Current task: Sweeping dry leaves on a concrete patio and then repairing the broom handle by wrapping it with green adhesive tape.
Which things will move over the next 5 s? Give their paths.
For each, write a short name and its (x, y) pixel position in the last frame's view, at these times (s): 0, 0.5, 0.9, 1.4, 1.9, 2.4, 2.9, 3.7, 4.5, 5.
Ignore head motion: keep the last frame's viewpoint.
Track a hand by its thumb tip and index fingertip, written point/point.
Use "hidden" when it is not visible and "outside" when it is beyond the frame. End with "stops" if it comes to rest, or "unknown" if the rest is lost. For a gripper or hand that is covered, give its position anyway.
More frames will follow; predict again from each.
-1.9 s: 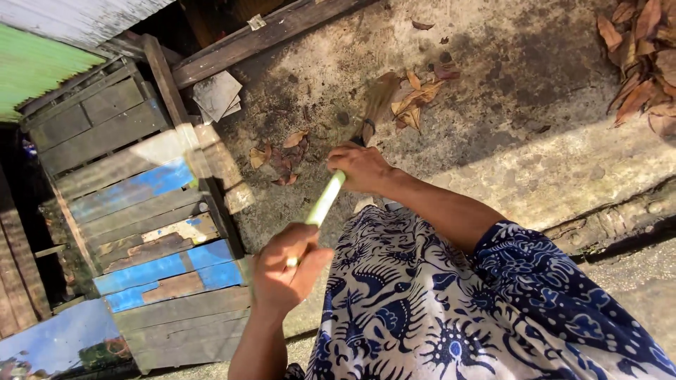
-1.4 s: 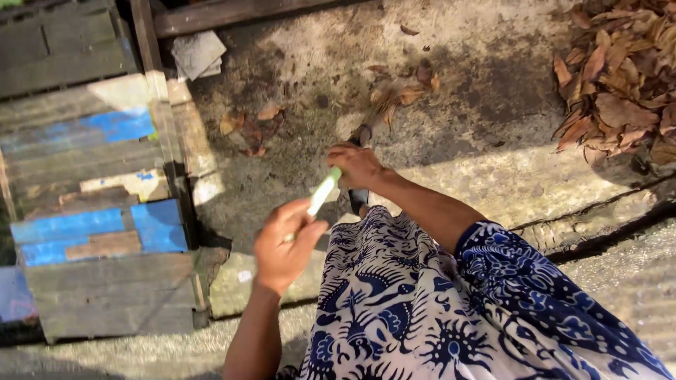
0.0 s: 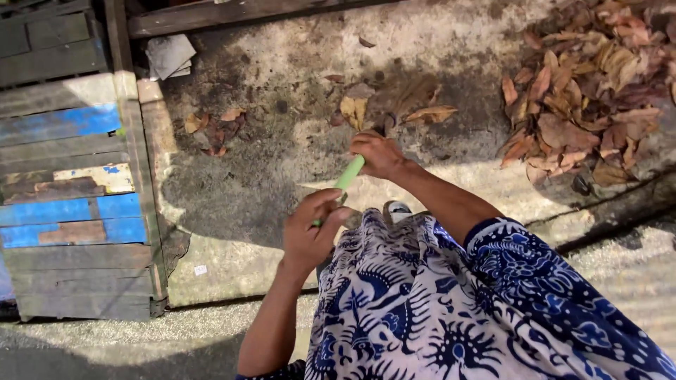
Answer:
stick broom with green handle: (362, 156) (396, 166) (378, 160) (359, 167) (324, 176) (310, 178) (353, 165) (386, 152) (320, 167) (343, 140)
large yellow dry leaf: (354, 110) (354, 110) (354, 110) (354, 110) (354, 110) (326, 106) (344, 109) (344, 109) (350, 115) (344, 100)
left hand: (347, 211)/(337, 190) (378, 214)/(371, 192) (360, 235)/(352, 207) (340, 251)/(330, 225) (295, 246)/(282, 227) (294, 251)/(279, 233) (337, 219)/(327, 201) (356, 202)/(349, 183) (302, 225)/(292, 212) (332, 185)/(323, 169)
right hand: (359, 166)/(355, 154) (393, 175)/(385, 173) (373, 165)/(369, 161) (356, 176)/(350, 167) (330, 181)/(324, 176) (314, 185)/(307, 179) (354, 177)/(351, 168) (389, 158)/(389, 154) (327, 174)/(321, 168) (349, 149)/(343, 143)

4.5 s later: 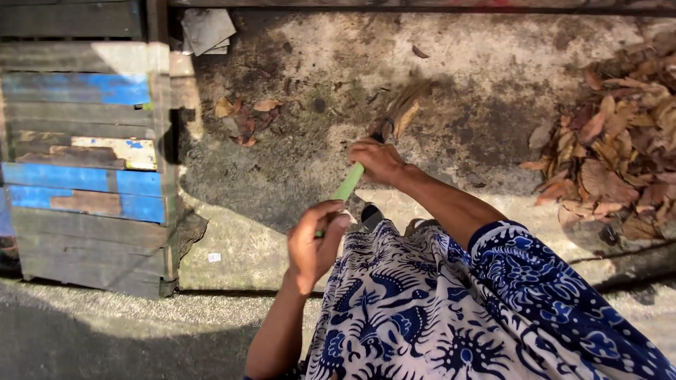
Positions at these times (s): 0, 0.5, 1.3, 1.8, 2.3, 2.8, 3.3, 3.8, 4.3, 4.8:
stick broom with green handle: (362, 163) (388, 140) (446, 165) (303, 174) (398, 172) (316, 186) (357, 179) (417, 172) (479, 173) (471, 176)
large yellow dry leaf: (405, 116) (397, 100) (392, 101) (392, 101) (505, 109) (575, 107) stops
left hand: (344, 217)/(337, 202) (379, 183)/(373, 165) (414, 211)/(414, 196) (296, 248)/(283, 231) (363, 219)/(360, 207) (306, 256)/(298, 242) (319, 257)/(311, 239) (391, 201)/(388, 190) (480, 252)/(482, 233) (455, 269)/(458, 245)
right hand: (360, 170)/(355, 163) (384, 150)/(380, 143) (434, 175)/(435, 168) (299, 182)/(290, 177) (398, 175)/(393, 173) (311, 193)/(305, 189) (355, 184)/(352, 180) (408, 178)/(403, 174) (458, 180)/(451, 172) (441, 178)/(442, 169)

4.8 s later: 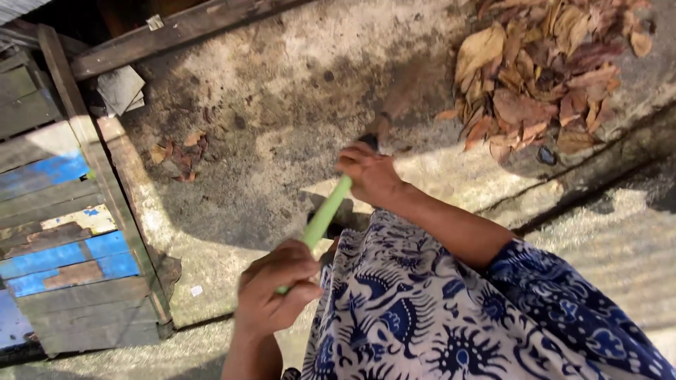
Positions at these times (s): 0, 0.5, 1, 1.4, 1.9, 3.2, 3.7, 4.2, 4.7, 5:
stick broom with green handle: (351, 175) (386, 167) (377, 179) (279, 200) (94, 287) (106, 264) (132, 258) (184, 254) (235, 257) (287, 240)
small clump of reddish dry leaves: (180, 154) (180, 154) (180, 154) (180, 154) (180, 154) (237, 130) (307, 115) stops
left hand: (322, 291)/(314, 268) (349, 234)/(347, 218) (354, 223)/(357, 210) (276, 258)/(265, 247) outside (40, 346)/(25, 332) (86, 325)/(76, 309) (146, 320)/(130, 301) (219, 345)/(201, 326) (269, 316)/(257, 299)
right hand: (348, 175)/(344, 166) (383, 173)/(377, 162) (379, 186)/(371, 175) (300, 202)/(284, 194) (147, 270)/(128, 266) (151, 249)/(144, 249) (168, 254)/(158, 248) (208, 252)/(196, 244) (251, 255)/(239, 247) (297, 238)/(288, 231)

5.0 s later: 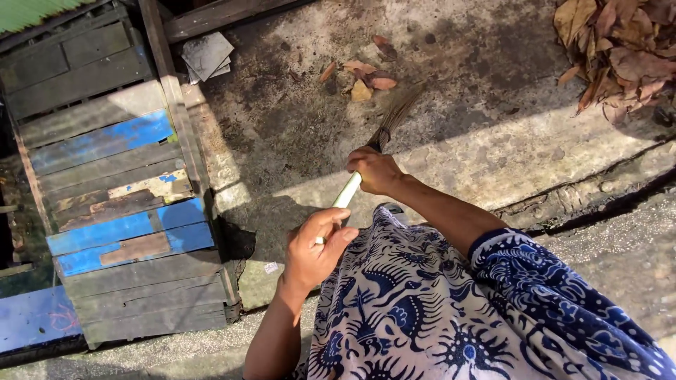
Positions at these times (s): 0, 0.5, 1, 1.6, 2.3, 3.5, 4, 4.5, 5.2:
stick broom with green handle: (360, 171) (347, 169) (389, 175) (392, 168) (427, 156) (394, 137) (416, 121) (389, 140) (391, 156)
small clump of reddish dry leaves: (362, 79) (384, 80) (428, 52) (388, 60) stops
left hand: (353, 230)/(342, 211) (354, 226)/(339, 205) (394, 242)/(385, 215) (427, 241)/(420, 223) (430, 214)/(424, 196) (400, 209)/(391, 194) (424, 179)/(416, 164) (403, 207)/(396, 188) (396, 227)/(393, 214)
right hand: (362, 182)/(353, 174) (343, 179)/(333, 172) (385, 187)/(372, 180) (383, 182)/(377, 177) (420, 170)/(412, 167) (387, 144)/(385, 142) (402, 135)/(399, 131) (378, 152)/(377, 147) (384, 165)/(376, 163)

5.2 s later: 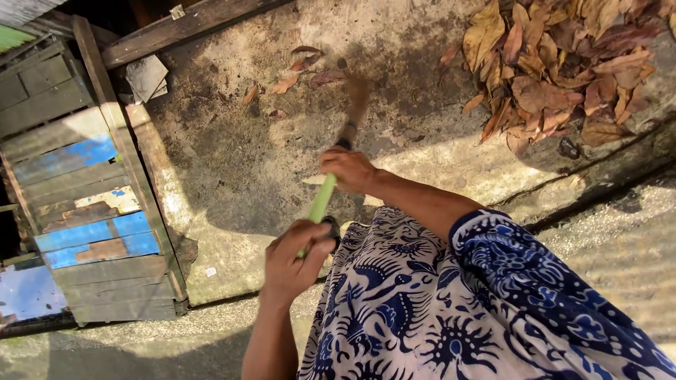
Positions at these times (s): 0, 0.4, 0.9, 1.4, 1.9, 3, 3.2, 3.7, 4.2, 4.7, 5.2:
stick broom with green handle: (334, 170) (359, 163) (408, 160) (382, 147) (298, 152) (278, 156) (323, 149) (329, 137) (366, 107) (438, 101) (487, 151)
pile of dry leaves: (558, 68) (558, 68) (558, 68) (558, 68) (558, 68) (558, 68) (558, 68) (558, 68) (558, 68) (626, 19) (639, 44)
large yellow dry leaf: (483, 36) (483, 36) (483, 36) (483, 36) (483, 36) (483, 36) (483, 36) (483, 36) (483, 36) outside outside
left hand: (330, 244)/(325, 231) (341, 278)/(338, 261) (379, 238)/(379, 224) (373, 212)/(370, 197) (292, 224)/(282, 215) (258, 206)/(247, 202) (307, 214)/(297, 201) (329, 196)/(316, 180) (347, 185)/(329, 160) (418, 160)/(414, 139) (474, 188)/(471, 171)
right hand: (335, 177)/(326, 175) (357, 165)/(351, 164) (407, 163)/(403, 164) (376, 153)/(379, 152) (308, 158)/(298, 151) (297, 160)/(291, 161) (334, 158)/(334, 154) (328, 147)/(325, 143) (363, 121)/(361, 118) (424, 112)/(425, 109) (477, 159)/(472, 157)

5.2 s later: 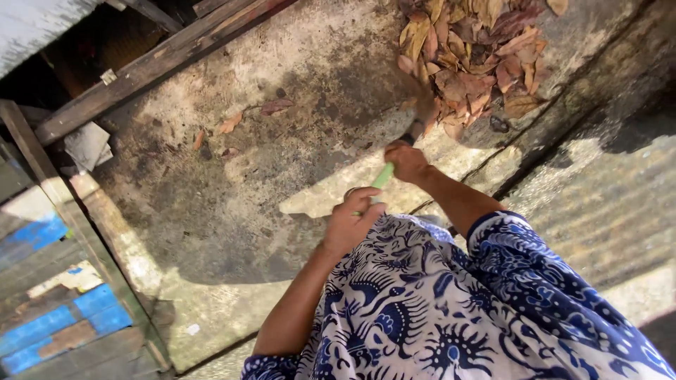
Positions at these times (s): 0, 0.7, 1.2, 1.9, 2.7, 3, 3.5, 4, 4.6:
stick broom with green handle: (394, 163) (345, 175) (395, 153) (221, 205) (271, 182) (209, 209) (265, 167) (186, 226) (146, 240)
pile of dry leaves: (473, 58) (445, 60) (398, 53) (294, 109) (291, 92) (170, 146) stops
large yellow dry leaf: (416, 32) (416, 32) (416, 32) (416, 32) (231, 80) (118, 134) stops
left hand: (379, 206)/(373, 190) (349, 233)/(333, 216) (389, 202)/(377, 182) (202, 260)/(194, 247) (218, 235)/(202, 220) (157, 282)/(134, 271) (245, 241)/(239, 227) (167, 293)/(151, 284) (129, 318)/(110, 312)
right hand: (395, 167)/(390, 166) (348, 179)/(340, 181) (400, 153)/(389, 151) (237, 203)/(233, 203) (295, 180)/(288, 179) (240, 202)/(231, 203) (286, 163)/(270, 158) (220, 220)/(207, 220) (181, 236)/(174, 233)

